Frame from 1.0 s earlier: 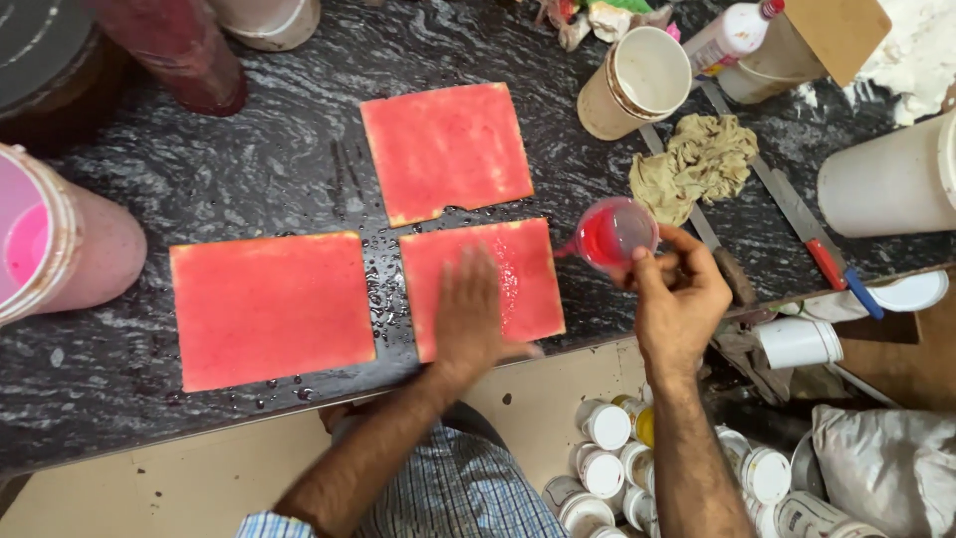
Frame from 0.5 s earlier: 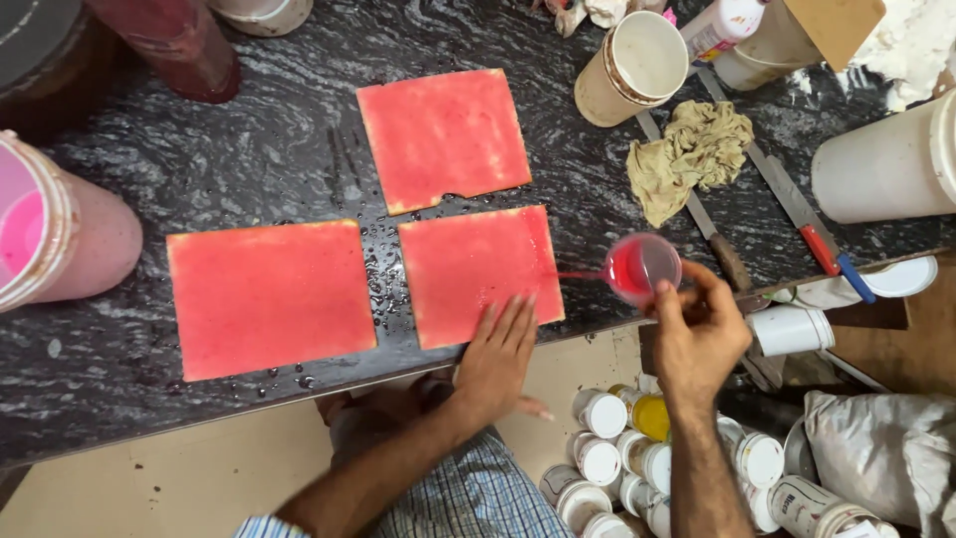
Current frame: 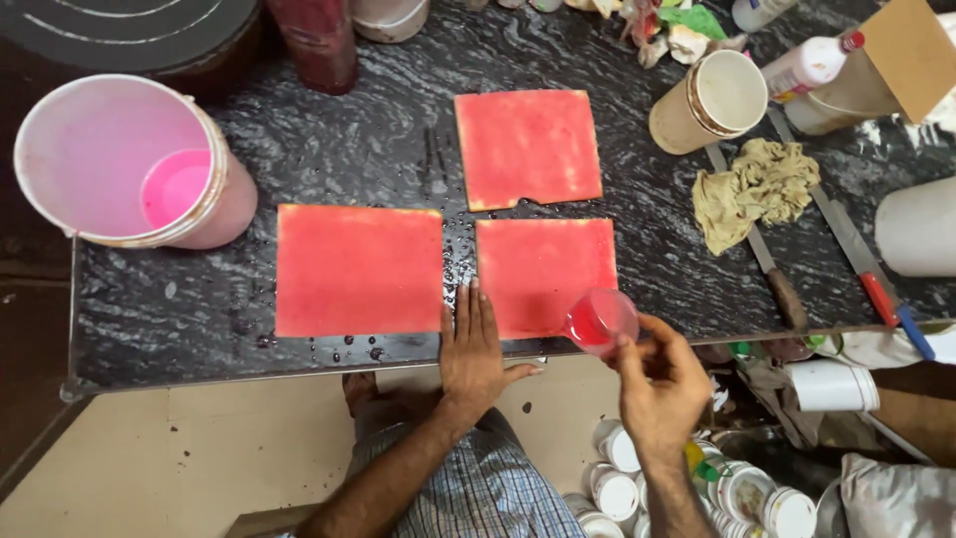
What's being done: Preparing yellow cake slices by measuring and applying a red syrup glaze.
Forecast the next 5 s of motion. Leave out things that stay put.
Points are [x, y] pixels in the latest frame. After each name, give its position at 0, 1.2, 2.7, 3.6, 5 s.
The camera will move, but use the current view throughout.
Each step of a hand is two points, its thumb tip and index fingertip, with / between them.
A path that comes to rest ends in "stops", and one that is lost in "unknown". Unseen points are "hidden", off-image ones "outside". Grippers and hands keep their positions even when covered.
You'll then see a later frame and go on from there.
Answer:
small clear plastic cup: [602, 323] [658, 157] [543, 97] [513, 154] hidden
stained white syrup bucket with handle: [139, 164] [139, 164] [148, 146] [439, 9] outside
left hand: [538, 375]/[480, 294] [560, 262]/[509, 190] [142, 205]/[82, 206] [455, 147]/[416, 64] [625, 91]/[726, 13]
right hand: [626, 336]/[639, 316] [676, 168]/[692, 151] [566, 121]/[568, 122] [539, 149]/[542, 134] [581, 124]/[588, 118]

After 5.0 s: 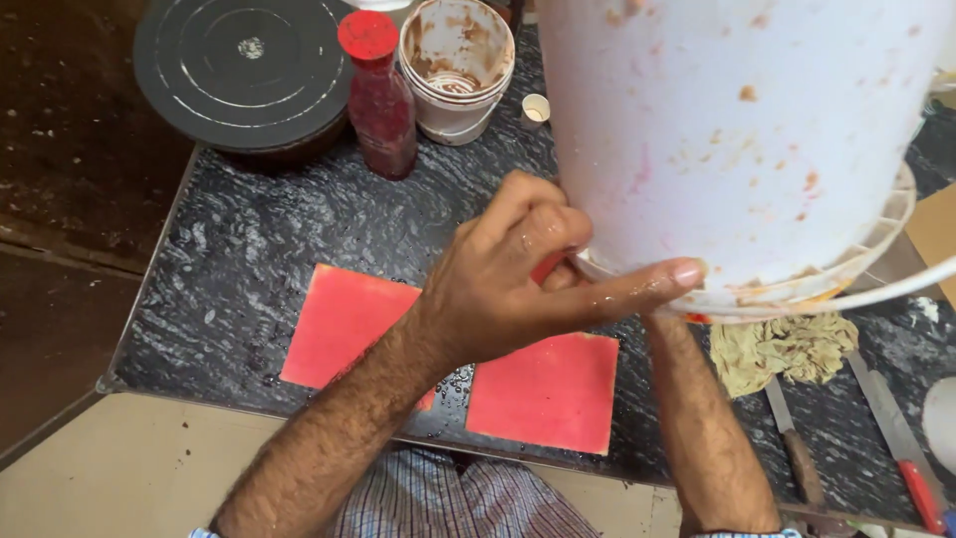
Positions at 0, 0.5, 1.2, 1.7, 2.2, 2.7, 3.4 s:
small clear plastic cup: hidden hidden hidden hidden hidden [602, 322] [680, 432]
stained white syrup bucket with handle: [732, 149] [782, 186] [817, 202] [741, 135] [639, 169] [504, 204] [263, 260]
left hand: [622, 294]/[689, 282] [594, 256]/[712, 313] [659, 276]/[763, 330] [576, 242]/[674, 283] [552, 278]/[610, 296] [455, 330]/[500, 336] [258, 417]/[283, 433]
right hand: [614, 256]/[622, 251] [630, 267]/[648, 244] [658, 278]/[667, 246] [626, 223]/[638, 201] [654, 250]/[668, 239] [630, 346]/[644, 341] [697, 468]/[711, 473]

